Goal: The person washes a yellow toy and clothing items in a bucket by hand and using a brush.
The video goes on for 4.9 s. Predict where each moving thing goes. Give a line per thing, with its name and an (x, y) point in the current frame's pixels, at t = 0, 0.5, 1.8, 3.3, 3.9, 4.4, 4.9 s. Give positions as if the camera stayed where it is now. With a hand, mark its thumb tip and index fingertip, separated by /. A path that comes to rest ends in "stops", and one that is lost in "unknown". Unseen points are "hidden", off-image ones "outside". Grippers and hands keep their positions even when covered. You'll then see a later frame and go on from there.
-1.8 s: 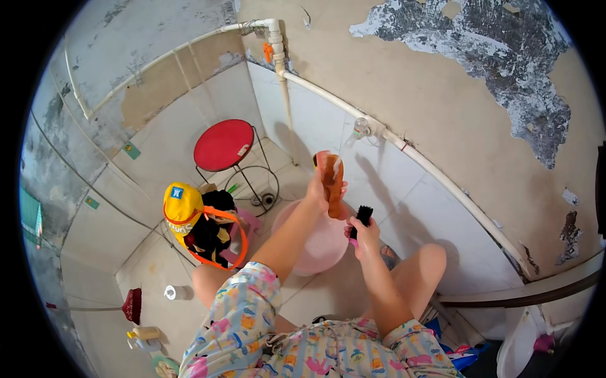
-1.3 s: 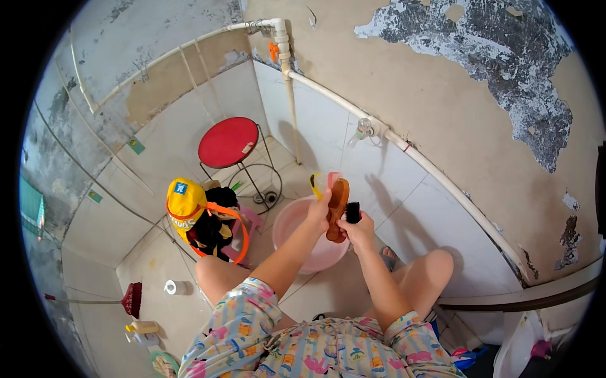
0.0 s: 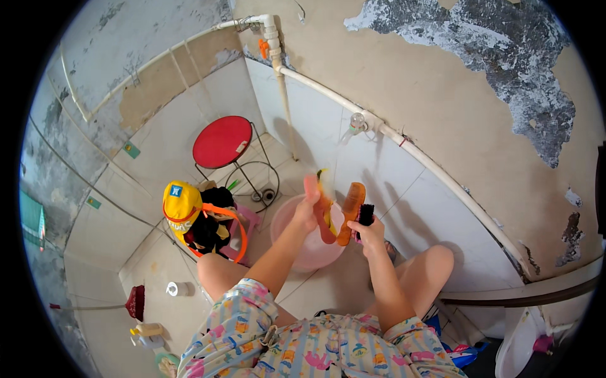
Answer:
orange-brown wooden comb: (351, 213) (350, 212) (359, 210) (330, 179) (306, 218) (360, 225) (480, 280)
bunch of pink and yellow combs: (321, 206) (320, 195) (329, 191) (327, 170) (297, 210) (351, 219) (486, 270)
pink scrub brush with black bristles: (365, 218) (364, 218) (371, 219) (362, 197) (348, 227) (368, 195) (478, 271)
left hand: (318, 190)/(324, 188) (316, 179)/(321, 181) (321, 166)/(348, 175) (325, 166)/(329, 160) (295, 201)/(308, 194) (284, 209)/(289, 207) (395, 215)/(395, 200)
right hand: (349, 221)/(358, 216) (349, 221)/(357, 215) (355, 220)/(364, 215) (351, 203)/(358, 195) (339, 222)/(342, 219) (372, 202)/(377, 193) (475, 277)/(483, 272)

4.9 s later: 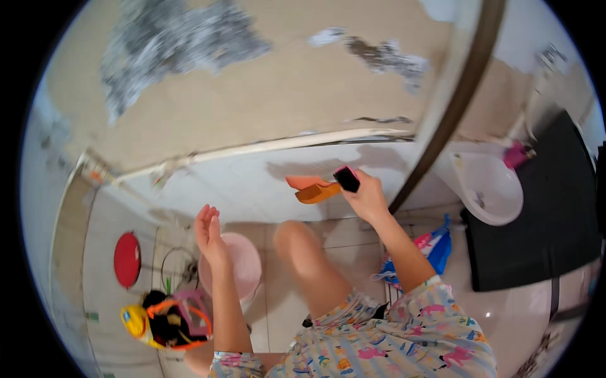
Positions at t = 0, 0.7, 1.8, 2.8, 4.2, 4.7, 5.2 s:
orange-brown wooden comb: (317, 193) (502, 199) (485, 202) stops
bunch of pink and yellow combs: (305, 181) (514, 195) (485, 216) hidden hidden hidden hidden
pink scrub brush with black bristles: (347, 180) (508, 224) (313, 211) (212, 290) (185, 198) (166, 160) (178, 169)
yellow toy bag with orange strap: (136, 322) (136, 322) (136, 322) (140, 318) (174, 259) (222, 270) (220, 276)
left hand: (215, 213)/(210, 202) (408, 200)/(411, 192) (231, 250)/(233, 243) (138, 326)/(136, 329) (173, 264)/(172, 265) (196, 267)/(197, 266) (155, 293)/(149, 293)
right hand: (349, 186)/(354, 176) (504, 214)/(508, 215) (308, 210)/(309, 203) (209, 292)/(208, 288) (178, 208)/(189, 200) (163, 172)/(167, 159) (172, 180)/(178, 172)

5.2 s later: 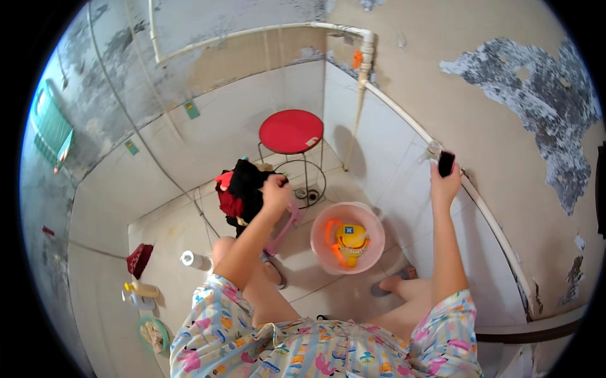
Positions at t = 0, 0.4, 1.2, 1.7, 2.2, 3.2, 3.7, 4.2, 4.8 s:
pink scrub brush with black bristles: (446, 164) (379, 217) (387, 158) (439, 169) (475, 148) (454, 158) (403, 199) (343, 256) (341, 256)
long black garment: (251, 180) (251, 187) (375, 219) (383, 202) (414, 179) (406, 195) stops
left hand: (289, 183)/(281, 176) (248, 175)/(239, 168) (357, 158)/(356, 169) (376, 153)/(379, 158) (422, 119)/(418, 120) (347, 208)/(349, 205) (318, 208)/(319, 208) (307, 235)/(302, 235) (317, 238)/(315, 236)
right hand: (433, 162)/(442, 165) (370, 216)/(378, 215) (377, 165)/(385, 151) (422, 174)/(432, 158) (463, 147)/(473, 143) (442, 157)/(450, 151) (390, 198)/(400, 196) (338, 257)/(345, 253) (305, 189)/(303, 192)

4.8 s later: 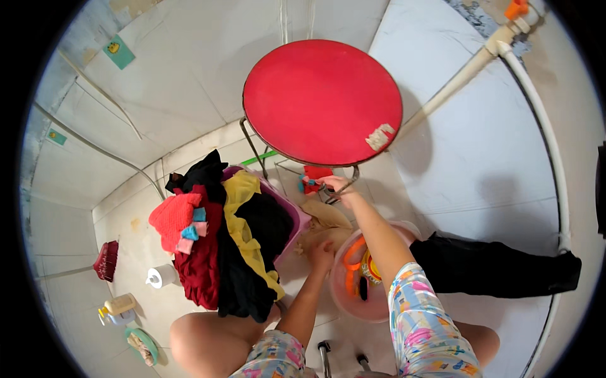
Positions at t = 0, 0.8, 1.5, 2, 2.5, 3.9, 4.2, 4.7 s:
beige garment: (324, 225) (328, 229) (201, 258) (196, 216) (226, 255) (218, 252) (207, 255) (208, 253)
red sock with blue trim: (316, 179) (381, 231) (174, 304) (204, 248) (207, 233) (210, 227) (201, 225) (204, 226)
red round metal-legged stool: (322, 102) (322, 102) (322, 102) (322, 102) (327, 94) (419, 160) (419, 160) (402, 137)
pink plastic step stool: (284, 219) (284, 219) (284, 219) (284, 219) (284, 219) (289, 247) (282, 236) (276, 250)
left hand: (332, 245)/(328, 241) (340, 236)/(338, 226) (147, 220)/(136, 196) (216, 239)/(163, 188) (211, 246)/(189, 193) (205, 239)/(191, 191) (196, 237)/(186, 191) (195, 242)/(184, 196)
right hand: (325, 177)/(320, 179) (387, 228)/(396, 223) (214, 276)/(215, 272) (218, 285)/(208, 278) (347, 160)/(349, 159) (244, 261)/(239, 246) (253, 249)/(250, 242) (355, 185)/(349, 186)

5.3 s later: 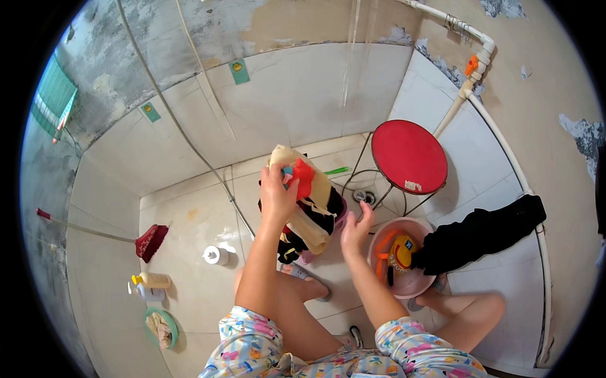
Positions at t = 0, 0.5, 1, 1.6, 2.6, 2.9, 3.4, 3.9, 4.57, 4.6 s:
yellow toy bag with orange strap: (403, 251) (403, 251) (403, 251) (403, 251) (402, 255) (386, 263) (395, 258) (396, 257) (400, 262) (400, 262)
beige garment: (303, 198) (303, 198) (294, 195) (366, 226) (366, 226) (366, 226) (366, 226) (356, 224) (370, 223) (377, 222)
red sock with blue trim: (301, 178) (291, 183) (283, 175) (366, 242) (366, 242) (366, 242) (366, 242) (362, 246) hidden hidden
left hand: (291, 180)/(282, 164) (284, 184)/(264, 171) (281, 180)/(265, 164) (370, 243)/(363, 233) (370, 288)/(365, 289) (373, 286)/(367, 275) (375, 272)/(372, 267) (349, 238)/(355, 240) (375, 228)/(365, 222) (376, 226)/(366, 220)
right hand: (349, 212)/(361, 201) (328, 234)/(332, 220) (379, 255)/(378, 252) (394, 269)/(393, 270) (396, 266)/(403, 259) (383, 277)/(386, 262) (386, 273)/(390, 263) (385, 268)/(384, 266) (386, 246)/(386, 241) (387, 243)/(386, 238)

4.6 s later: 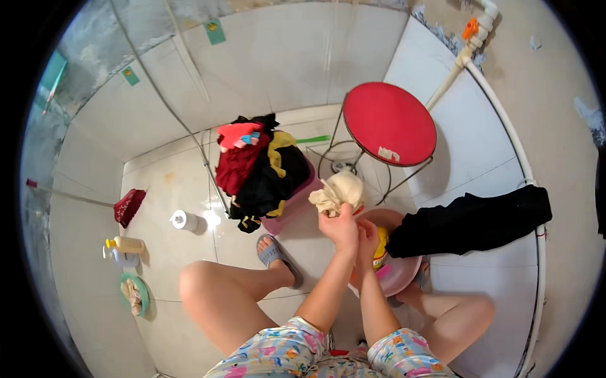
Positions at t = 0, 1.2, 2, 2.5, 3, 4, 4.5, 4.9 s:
yellow toy bag with orange strap: (379, 246) (379, 246) (364, 240) (365, 244) (375, 257) (376, 247) stops
beige garment: (339, 194) (256, 148) stops
pink plastic basin: (383, 251) (383, 251) (383, 251) (383, 251) (383, 251) (378, 249) (388, 243) (401, 237)
left hand: (341, 199)/(330, 191) (234, 175)/(219, 180) (346, 257)/(342, 258) (359, 247)/(365, 250) (369, 242)/(372, 242) (344, 262)/(345, 266) (356, 266)/(348, 264) (370, 253)/(361, 249)
right hand: (357, 222)/(358, 217) (297, 206)/(298, 189) (359, 253)/(365, 246) (369, 254)/(372, 250) (380, 246)/(379, 252) (441, 253)/(438, 246) (391, 253)/(398, 245) (376, 246)/(381, 236)

